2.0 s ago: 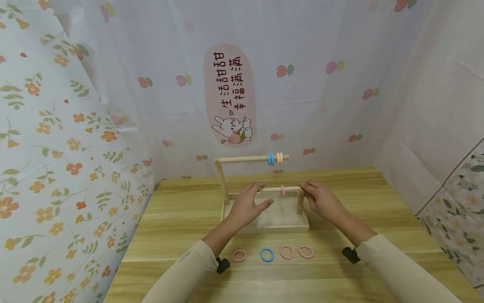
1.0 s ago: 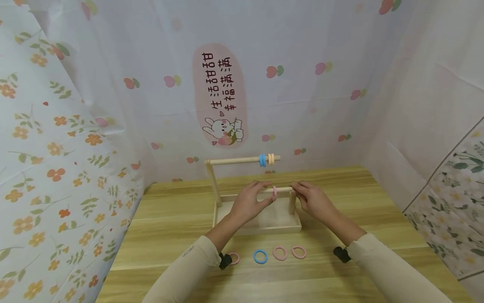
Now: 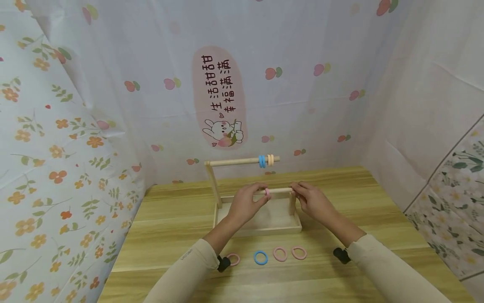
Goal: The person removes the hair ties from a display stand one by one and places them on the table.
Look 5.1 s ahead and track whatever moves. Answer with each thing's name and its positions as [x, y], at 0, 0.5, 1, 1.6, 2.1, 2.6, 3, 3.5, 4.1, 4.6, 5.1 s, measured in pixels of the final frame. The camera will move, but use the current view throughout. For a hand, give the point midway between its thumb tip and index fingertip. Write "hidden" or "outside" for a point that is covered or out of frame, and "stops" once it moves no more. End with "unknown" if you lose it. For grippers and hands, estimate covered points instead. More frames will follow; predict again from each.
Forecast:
pink hair tie: [268, 194] [259, 193] [248, 195] [243, 202] [253, 217] [265, 227] [270, 232] [265, 238] [245, 247] [230, 251] [222, 255]
left hand: [272, 193] [262, 192] [250, 190] [249, 205] [261, 219] [272, 233] [276, 237] [270, 244] [249, 252] [234, 255] [226, 257]

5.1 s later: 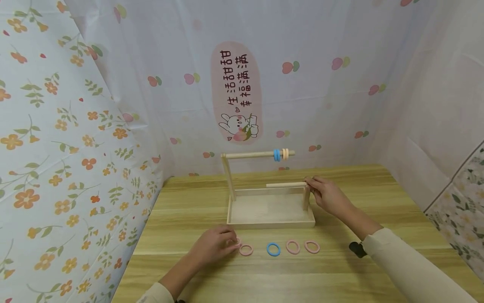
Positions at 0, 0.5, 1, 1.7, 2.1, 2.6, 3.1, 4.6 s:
left hand: [240, 247] [237, 250] [237, 252] [233, 230] [224, 206] [218, 175] [224, 158] [231, 154]
right hand: [309, 185] [309, 184] [310, 184] [310, 185] [310, 184] [309, 184] [310, 185] [298, 163]

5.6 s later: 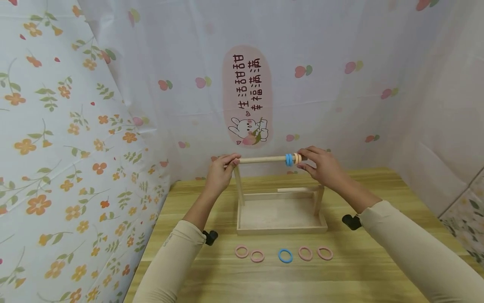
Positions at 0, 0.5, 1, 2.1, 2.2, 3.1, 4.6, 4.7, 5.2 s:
peach hair tie: [299, 158] [304, 158] [306, 157] [311, 166] [311, 167] [302, 187] [275, 228] [272, 231] [265, 238]
right hand: [301, 160] [305, 160] [307, 159] [317, 171] [317, 172] [309, 193] [281, 235] [279, 239] [272, 245]

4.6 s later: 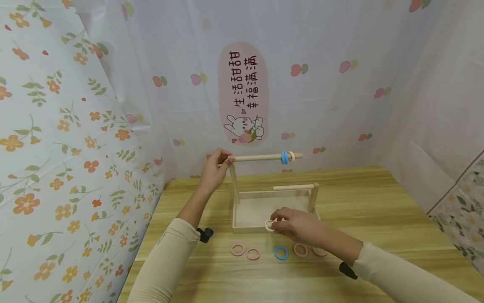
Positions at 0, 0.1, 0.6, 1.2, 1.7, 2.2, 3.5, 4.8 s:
peach hair tie: [271, 226] [268, 229] [261, 236] [247, 251] [238, 268] [236, 274] stops
right hand: [277, 233] [275, 236] [268, 243] [251, 257] [242, 270] [240, 278] [248, 260] [285, 197]

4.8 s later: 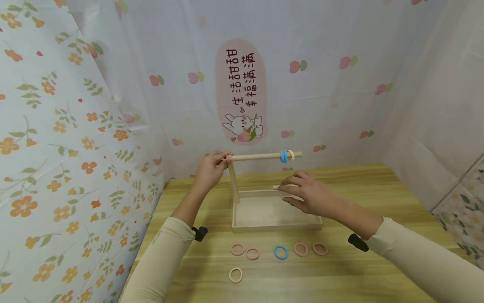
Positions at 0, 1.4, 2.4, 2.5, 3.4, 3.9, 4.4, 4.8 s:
peach hair tie: [291, 155] [291, 155] [292, 154] [292, 154] [299, 152] [302, 152] [305, 156] [304, 160]
right hand: [284, 197] [297, 159] [294, 156] [295, 155] [302, 155] [308, 159] [309, 163] [308, 168]

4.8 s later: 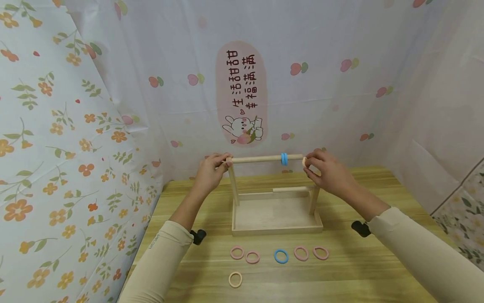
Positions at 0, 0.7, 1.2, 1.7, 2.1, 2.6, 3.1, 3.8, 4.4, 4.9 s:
peach hair tie: [305, 162] [298, 173] [291, 186] [285, 202] [283, 210] [279, 226] [274, 240] [267, 262] [260, 278] [257, 280]
right hand: [308, 170] [300, 179] [294, 192] [288, 210] [286, 218] [282, 233] [278, 247] [271, 267] [263, 282] [260, 285]

